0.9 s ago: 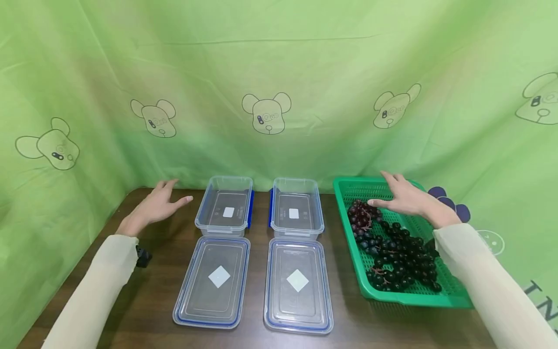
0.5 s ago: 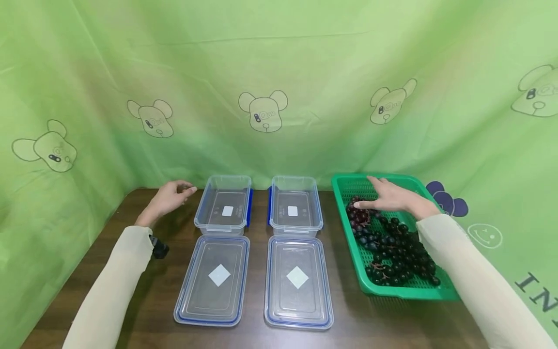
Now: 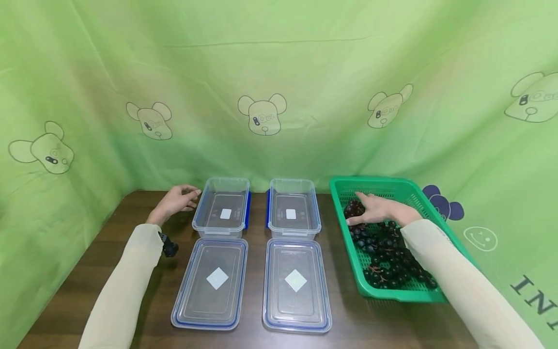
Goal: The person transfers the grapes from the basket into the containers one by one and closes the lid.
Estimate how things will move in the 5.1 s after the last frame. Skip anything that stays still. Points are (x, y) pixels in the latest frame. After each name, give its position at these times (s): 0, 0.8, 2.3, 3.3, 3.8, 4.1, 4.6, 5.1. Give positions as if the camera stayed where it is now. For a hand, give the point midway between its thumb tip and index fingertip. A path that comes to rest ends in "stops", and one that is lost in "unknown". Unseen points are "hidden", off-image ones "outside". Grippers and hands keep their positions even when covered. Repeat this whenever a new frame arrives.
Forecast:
red grape bunch: (355, 211) (353, 212) (355, 210) (367, 200) (370, 186) (367, 181) (353, 170) (331, 163)
right hand: (365, 206) (364, 212) (368, 209) (383, 202) (383, 194) (378, 188) (363, 175) (341, 170)

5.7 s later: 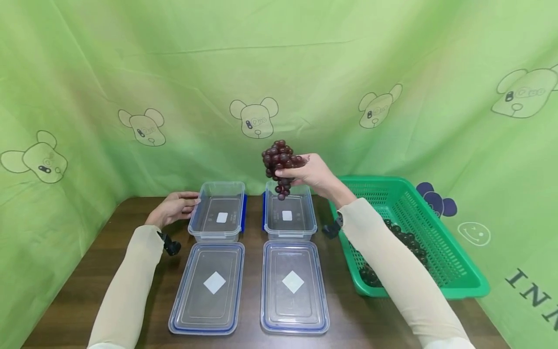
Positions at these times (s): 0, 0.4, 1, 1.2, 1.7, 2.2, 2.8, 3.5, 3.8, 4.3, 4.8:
red grape bunch: (281, 164) (251, 168) (227, 181) (223, 187) (217, 191) (212, 195) (210, 200) (209, 201) (210, 202) (211, 207) (221, 209)
right hand: (292, 168) (262, 173) (240, 187) (237, 193) (233, 198) (233, 200) (235, 200) (234, 202) (228, 210) (230, 216) (248, 189)

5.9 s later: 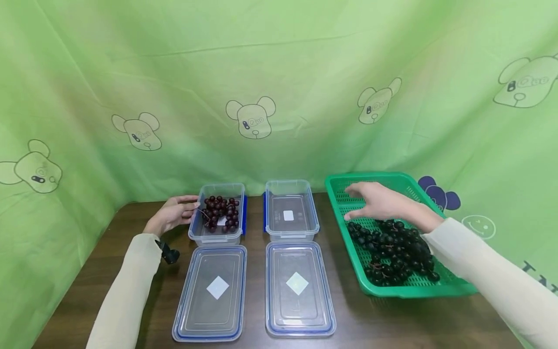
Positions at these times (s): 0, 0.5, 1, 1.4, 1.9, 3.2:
blue-black grape bunch: (369, 238) (369, 238) (366, 238) (366, 238) (368, 233) (365, 190)
right hand: (358, 204) (372, 230) (384, 240) (383, 240) (383, 234) (380, 191)

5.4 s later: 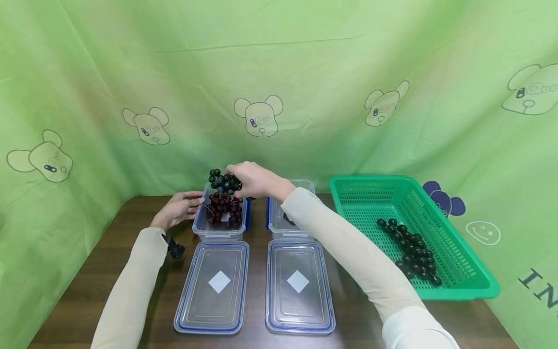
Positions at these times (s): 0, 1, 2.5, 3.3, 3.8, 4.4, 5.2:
blue-black grape bunch: (227, 183) (219, 216) (229, 218) (229, 218) (229, 218) (229, 218) hidden
left hand: (219, 196) (219, 196) (219, 196) (216, 194) (240, 184) (275, 192) (285, 201)
right hand: (244, 184) (234, 215) (245, 210) (320, 175) (380, 186) (406, 214) (410, 234)

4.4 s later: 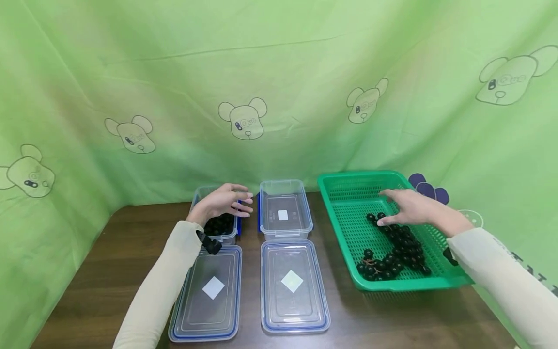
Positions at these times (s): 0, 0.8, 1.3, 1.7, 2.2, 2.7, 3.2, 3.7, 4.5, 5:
long black grape bunch: (403, 243) (405, 245) (405, 246) (404, 245) (404, 244) (403, 240) (399, 228) (388, 212) (341, 194) (300, 196)
left hand: (264, 193) (275, 202) stops
right hand: (392, 208) (398, 226) (399, 227) (400, 227) (401, 227) (404, 226) (398, 217) (387, 201) (347, 178) (314, 180)

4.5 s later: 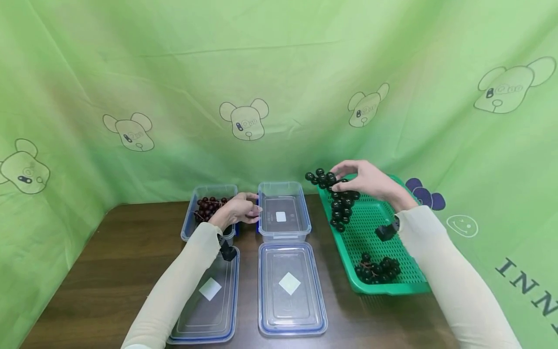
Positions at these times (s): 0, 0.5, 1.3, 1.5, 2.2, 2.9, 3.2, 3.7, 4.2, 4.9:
long black grape bunch: (340, 197) (299, 198) (277, 204) (274, 209) stops
right hand: (346, 181) (313, 182) (295, 192) (292, 199) (287, 200) (286, 197) (286, 191) (303, 173) (351, 196) (375, 256)

